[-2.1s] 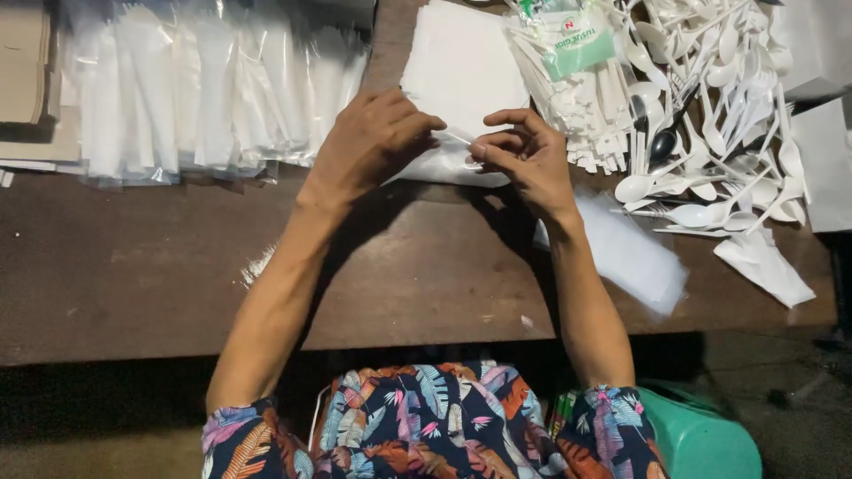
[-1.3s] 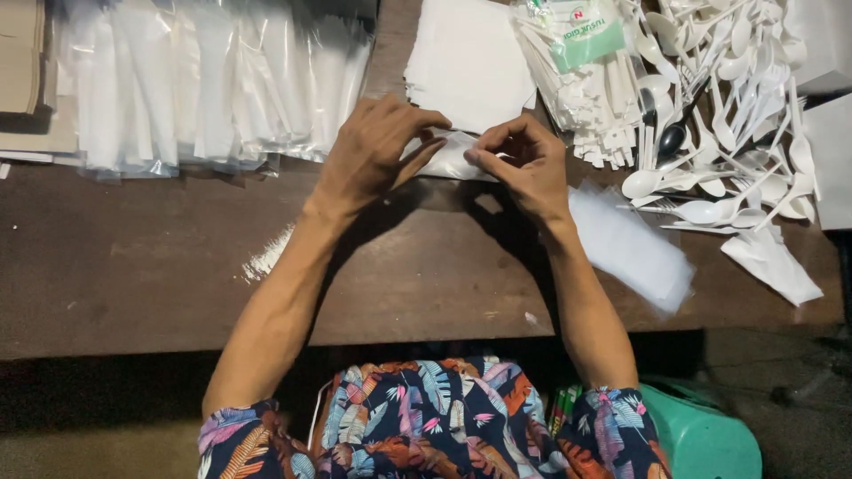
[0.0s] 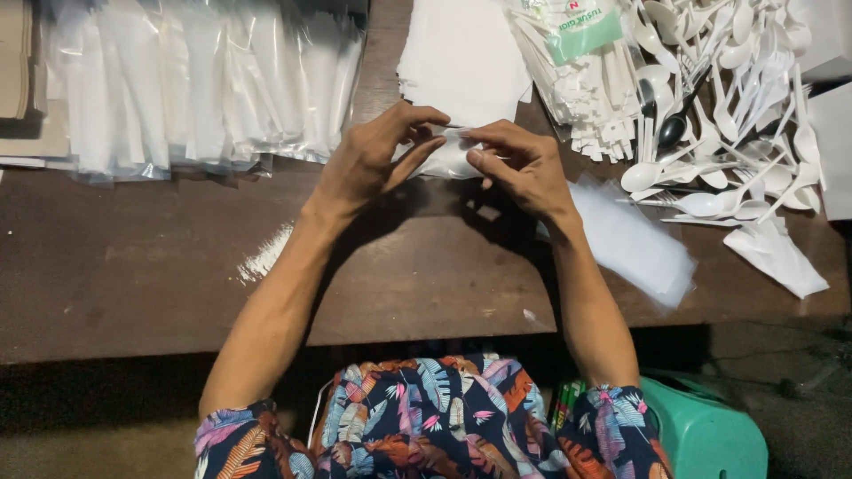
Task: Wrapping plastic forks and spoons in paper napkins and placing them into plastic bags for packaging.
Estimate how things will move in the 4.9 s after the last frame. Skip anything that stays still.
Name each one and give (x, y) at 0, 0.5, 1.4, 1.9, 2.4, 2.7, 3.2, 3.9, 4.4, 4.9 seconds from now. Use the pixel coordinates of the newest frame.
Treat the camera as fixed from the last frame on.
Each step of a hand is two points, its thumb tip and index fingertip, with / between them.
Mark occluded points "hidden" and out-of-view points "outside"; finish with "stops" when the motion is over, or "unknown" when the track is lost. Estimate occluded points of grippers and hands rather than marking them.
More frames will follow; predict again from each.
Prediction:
clear plastic bag: (439, 149) (439, 151) (433, 153) (391, 131) (399, 142) (401, 144) (408, 140) (414, 153) (421, 185) (418, 170)
napkin-wrapped cutlery bundle: (447, 166) (447, 166) (447, 166) (446, 160) (452, 161) (455, 159) (520, 132) (470, 150) (463, 167) (457, 128)
left hand: (437, 142)/(442, 121) (443, 142)/(447, 125) (458, 198)/(447, 121) (414, 159)/(405, 100) (424, 174)/(416, 116) (426, 171)/(423, 119) (436, 170)/(427, 93) (444, 174)/(445, 107) (449, 188)/(449, 147) (442, 155)/(439, 137)
right hand: (468, 155)/(463, 133) (463, 160)/(465, 146) (460, 176)/(466, 133) (478, 163)/(469, 129) (466, 174)/(471, 152) (470, 169)/(471, 149) (555, 162)/(555, 136) (518, 168)/(515, 153) (484, 178)/(473, 137) (512, 116)/(520, 92)

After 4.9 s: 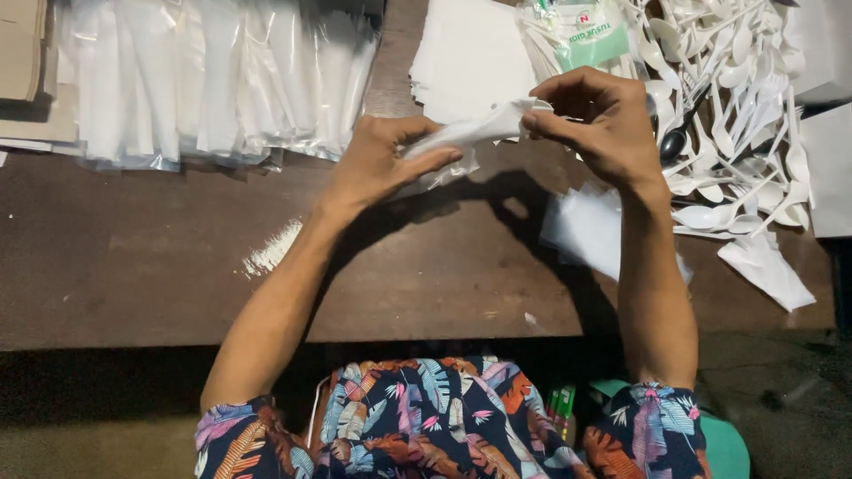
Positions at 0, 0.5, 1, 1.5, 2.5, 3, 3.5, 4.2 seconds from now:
clear plastic bag: (429, 170) (429, 150) (425, 146) (434, 187) (459, 185) (455, 193) (459, 200) (457, 203)
napkin-wrapped cutlery bundle: (473, 130) (440, 143) (425, 148) (431, 193) (464, 186) (456, 197) (460, 203) (457, 205)
paper-wrapped toothpick: hidden hidden hidden hidden hidden (634, 132) (626, 149) (497, 164)
left hand: (454, 157)/(451, 139) (461, 162)/(454, 129) (465, 147)/(456, 116) (461, 157)/(450, 124) (501, 150)/(493, 148) (497, 163)/(493, 160) (504, 167)/(504, 165) (498, 157)/(498, 149)
right hand: (525, 122)/(534, 98) (481, 151)/(481, 125) (469, 146)/(466, 136) (481, 143)/(482, 130) (631, 149)/(626, 142) (633, 145)/(641, 137) (667, 159)/(665, 157) (508, 163)/(517, 158)

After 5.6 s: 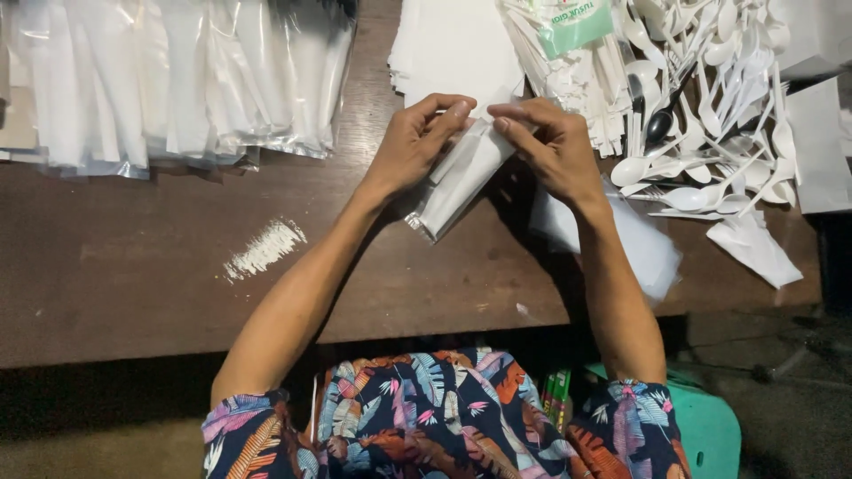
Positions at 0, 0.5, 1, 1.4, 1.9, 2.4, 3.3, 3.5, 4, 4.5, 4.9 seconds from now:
clear plastic bag: (459, 180) (495, 158) (484, 144) (390, 106) (128, 58) (122, 64) hidden hidden hidden hidden hidden
napkin-wrapped cutlery bundle: (465, 181) (499, 161) (488, 148) (396, 108) (136, 62) (128, 66) hidden hidden hidden hidden hidden
paper-wrapped toothpick: (454, 154) (479, 147) (468, 139) (371, 110) hidden hidden hidden hidden hidden hidden hidden
white paper napkin: (455, 47) (455, 47) (455, 47) (455, 47) (455, 47) (455, 47) (455, 47) (475, 37) (477, 120) (435, 226) (445, 220)
left hand: (467, 104)/(477, 104) (493, 166)/(498, 145) (471, 173)/(463, 166) (381, 155)/(365, 140) (118, 96)/(90, 96) (101, 73)/(41, 72) (505, 112)/(494, 105) (498, 99)/(492, 96) (481, 20)/(487, 36) (438, 256)/(439, 199) (432, 274)/(439, 184)
right hand: (499, 125)/(492, 109) (539, 108)/(538, 85) (523, 91)/(531, 82) (405, 39)/(410, 36) outside outside (554, 129)/(567, 103) (512, 105)/(509, 68) (488, 175)/(487, 157) (472, 261)/(463, 239) (478, 255)/(475, 224)

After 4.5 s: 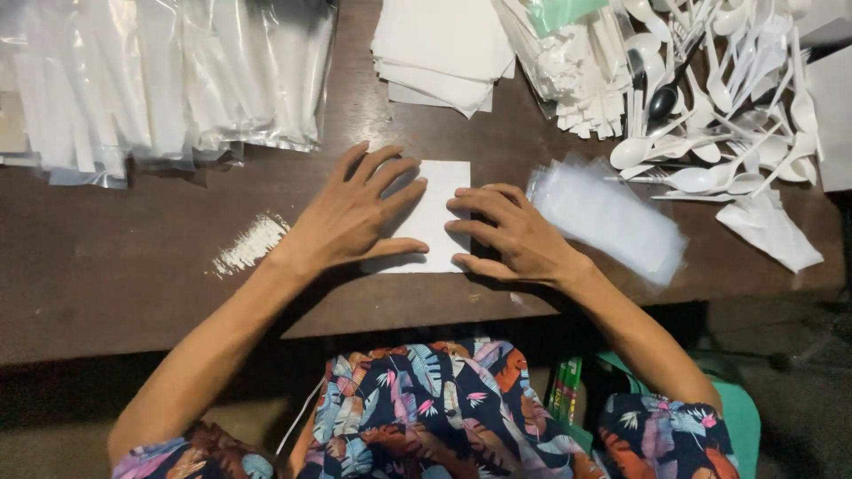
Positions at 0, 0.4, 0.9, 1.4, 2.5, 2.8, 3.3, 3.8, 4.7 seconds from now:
white paper napkin: (419, 217) (429, 211) (430, 200) (430, 200) (430, 200) (430, 200) (430, 200) (430, 200) (431, 208)
white plastic spoon: hidden hidden (637, 152) (664, 128) (651, 64) (658, 60) (684, 40) (501, 109) (423, 209)
white plastic fork: hidden hidden hidden hidden (757, 65) (771, 40) (748, 42) (499, 108) (423, 210)
left hand: (423, 247)/(423, 189) (418, 266)/(423, 174) (598, 164)/(599, 140) (657, 131)/(654, 126) (650, 44)/(644, 27) (654, 42)/(647, 34) (671, 34)/(683, 11) (506, 119)/(509, 86) (390, 164)/(390, 158)
right hand: (458, 251)/(450, 229) (465, 245)/(461, 214) (675, 147)/(669, 126) (693, 123)/(698, 99) (794, 37)/(778, 59) (779, 29)/(786, 21) (722, 41)/(739, 22) (515, 133)/(503, 117) (465, 161)/(471, 136)

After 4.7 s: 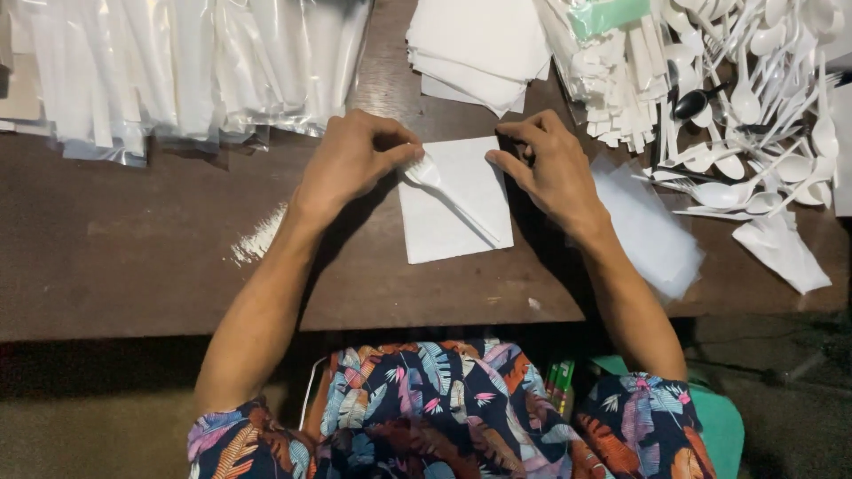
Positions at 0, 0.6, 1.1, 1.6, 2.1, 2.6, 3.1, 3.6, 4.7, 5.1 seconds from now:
white paper napkin: (455, 200) (455, 196) (437, 208) (440, 209) (443, 208) (454, 183) (452, 173) (457, 156) (457, 144) (453, 141)
white plastic spoon: (449, 200) (451, 191) hidden hidden hidden (441, 146) (423, 121) (440, 92) (402, 112) (396, 116)
white plastic fork: (450, 201) (453, 193) (417, 164) (413, 161) (414, 163) (436, 141) (419, 117) (437, 89) (405, 112) (397, 115)
left hand: (421, 151)/(420, 145) (414, 146)/(413, 136) (416, 146)/(411, 135) (446, 187)/(413, 89) (445, 187)/(419, 93) (472, 189)/(466, 131) (463, 166)/(450, 144) (450, 124)/(446, 132) (469, 140)/(454, 132) (475, 136)/(448, 122)
right hand: (494, 154)/(502, 129) (491, 156)/(508, 126) (455, 217)/(444, 212) (463, 214)/(461, 200) (457, 198)/(475, 192) (477, 191)/(487, 182) (475, 162)/(475, 154) (483, 154)/(486, 144) (459, 177)/(462, 161) (459, 169)/(459, 159)

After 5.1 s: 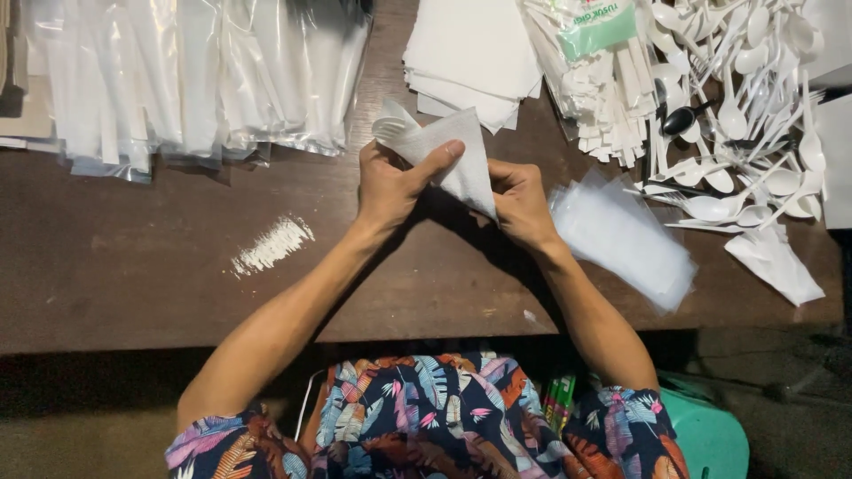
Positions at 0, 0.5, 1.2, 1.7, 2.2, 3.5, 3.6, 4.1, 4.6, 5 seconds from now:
white paper napkin: (446, 157) (431, 146) (431, 152) (441, 165) (456, 153) (432, 220) (432, 218) (433, 217) (431, 203) hidden
white plastic spoon: (391, 133) (371, 132) (403, 133) (426, 133) (446, 102) hidden hidden hidden hidden hidden
white plastic fork: (393, 133) (373, 132) (403, 129) (427, 136) (448, 106) (470, 171) (471, 170) (479, 166) hidden hidden
clear plastic bag: (624, 243) (624, 243) (624, 243) (624, 243) (624, 243) (624, 243) (624, 243) (624, 243) (637, 236) (662, 214)
left hand: (466, 152)/(441, 139) (453, 142)/(428, 132) (464, 163)/(428, 144) (474, 181)/(434, 126) (467, 151)/(446, 135) (462, 208)/(448, 188) (457, 204)/(445, 182) (487, 184)/(476, 159) (606, 198)/(609, 184) (584, 184)/(595, 165)
right hand: (452, 184)/(453, 174) (465, 168)/(465, 181) (444, 189)/(453, 163) (452, 197)/(446, 186) (450, 173)/(453, 157) (464, 191)/(475, 156) (462, 189)/(477, 150) (587, 183)/(594, 162) (654, 246)/(670, 236) (679, 205)/(703, 174)

